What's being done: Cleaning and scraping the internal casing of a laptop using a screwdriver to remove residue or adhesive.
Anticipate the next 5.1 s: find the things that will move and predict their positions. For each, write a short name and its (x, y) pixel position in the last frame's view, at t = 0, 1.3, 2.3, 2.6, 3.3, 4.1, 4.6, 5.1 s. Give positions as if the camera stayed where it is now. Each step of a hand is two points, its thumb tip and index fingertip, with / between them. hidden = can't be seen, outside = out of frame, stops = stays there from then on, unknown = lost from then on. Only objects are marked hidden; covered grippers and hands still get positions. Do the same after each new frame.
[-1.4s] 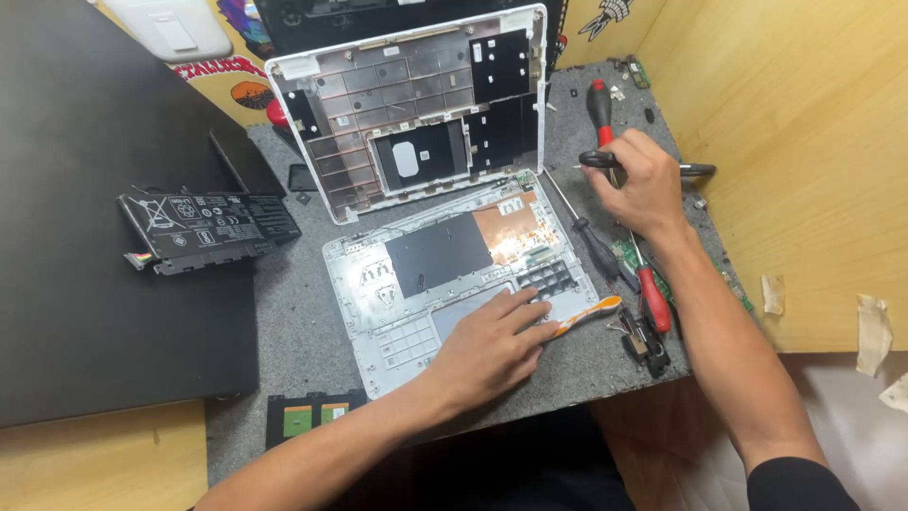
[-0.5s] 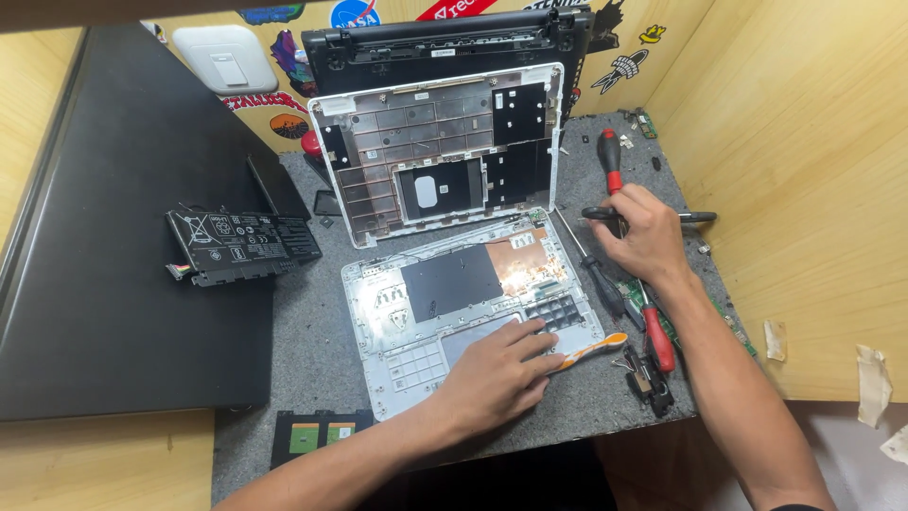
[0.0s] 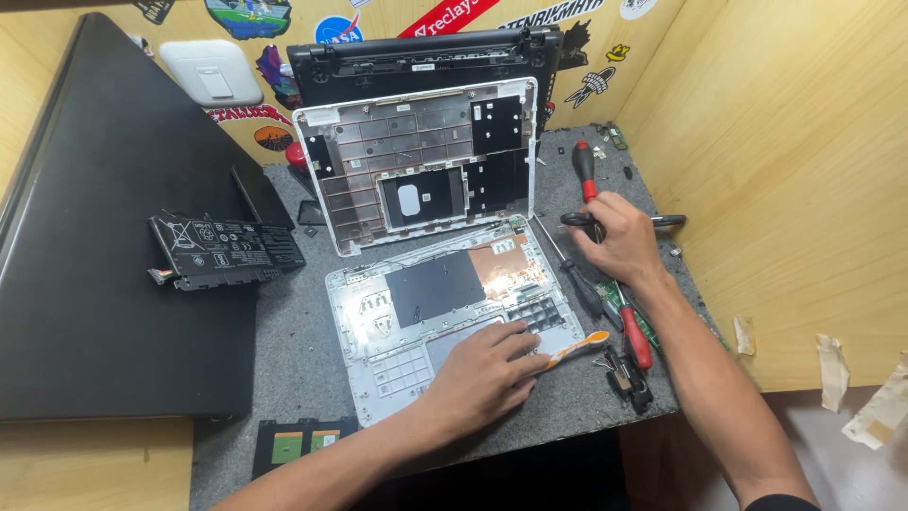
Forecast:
black precision screwdriver: (621, 220) (620, 227) (596, 246) (599, 246) stops
right hand: (571, 224)/(580, 222) (580, 241)/(585, 239) (551, 276)/(555, 266) (554, 276)/(561, 269) (556, 275)/(566, 268) (565, 274)/(570, 267) stops

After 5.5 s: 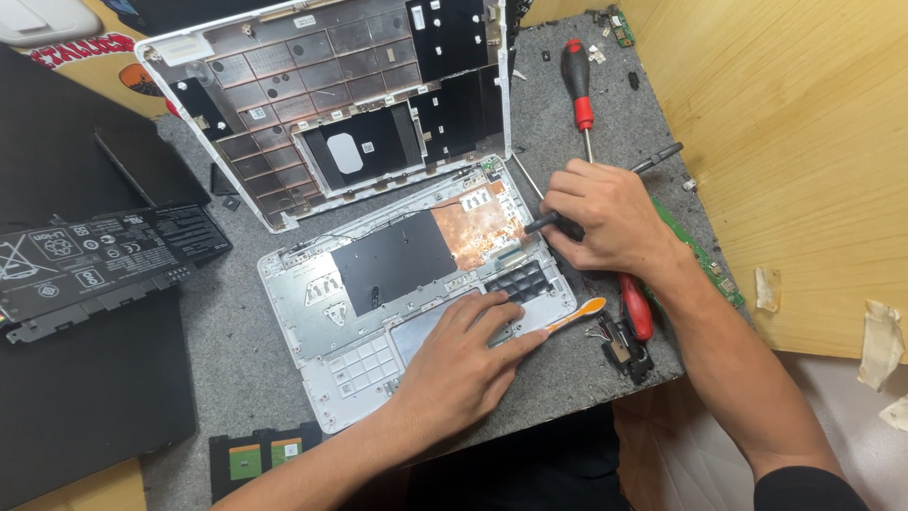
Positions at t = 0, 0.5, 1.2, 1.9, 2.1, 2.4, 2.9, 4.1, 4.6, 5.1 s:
left hand: (513, 367)/(541, 333) (513, 368)/(541, 332) (515, 367)/(543, 333) (512, 367)/(540, 333) (514, 367)/(540, 333) (514, 366)/(540, 332) (515, 359)/(538, 335) (497, 240)/(494, 233) (500, 269)/(503, 271) (515, 293)/(513, 281)
right hand: (548, 223)/(554, 216) (548, 223)/(555, 216) (551, 227)/(560, 220) (549, 228)/(556, 221) (549, 226)/(557, 218) (544, 229)/(551, 222) (529, 233)/(535, 221) (539, 221)/(545, 210) stops

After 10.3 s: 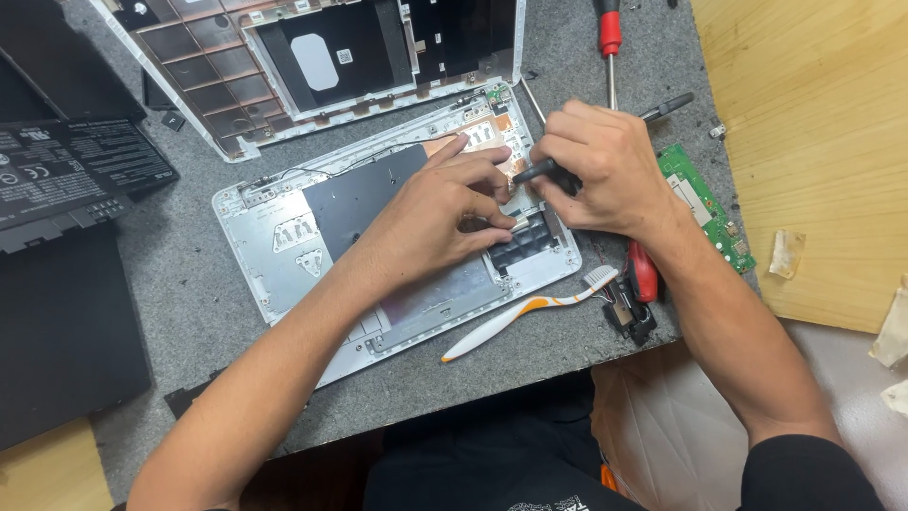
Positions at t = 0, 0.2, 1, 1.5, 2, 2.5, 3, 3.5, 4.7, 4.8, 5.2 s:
right hand: (529, 173)/(545, 169) (530, 173)/(543, 167) (527, 176)/(539, 169) (538, 179)/(542, 168) (531, 174)/(539, 165) (541, 175)/(546, 164) (540, 179)/(543, 168) (542, 174)/(548, 164) (544, 175)/(551, 166) (546, 176)/(551, 167) (547, 164)/(555, 155)

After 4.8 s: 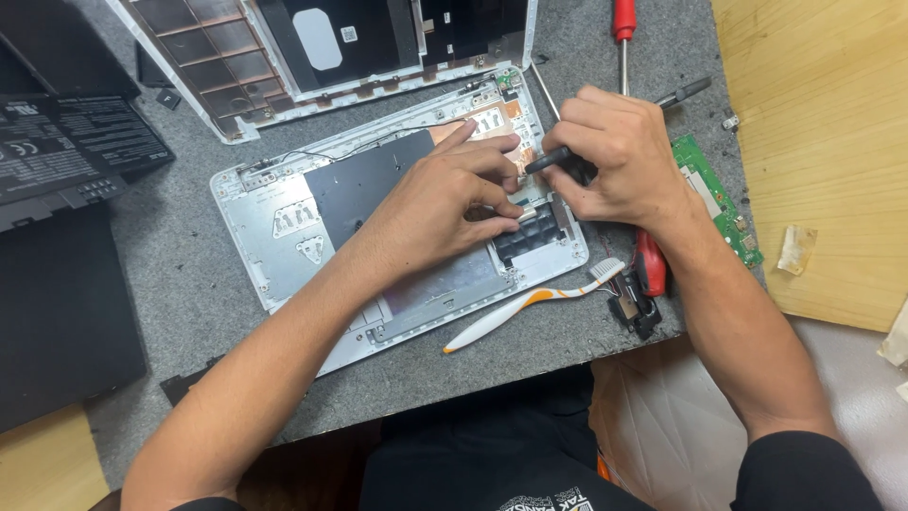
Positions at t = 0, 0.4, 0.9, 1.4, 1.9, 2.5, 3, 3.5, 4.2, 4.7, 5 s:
right hand: (554, 164)/(560, 154) (555, 151)/(564, 143) (549, 152)/(563, 143) (550, 153)/(561, 143) (553, 149)/(562, 143) (554, 155)/(562, 148) (557, 150)/(567, 143) (555, 150)/(563, 142) (558, 148)/(563, 138) (557, 142)/(566, 136) (555, 150)/(566, 143)

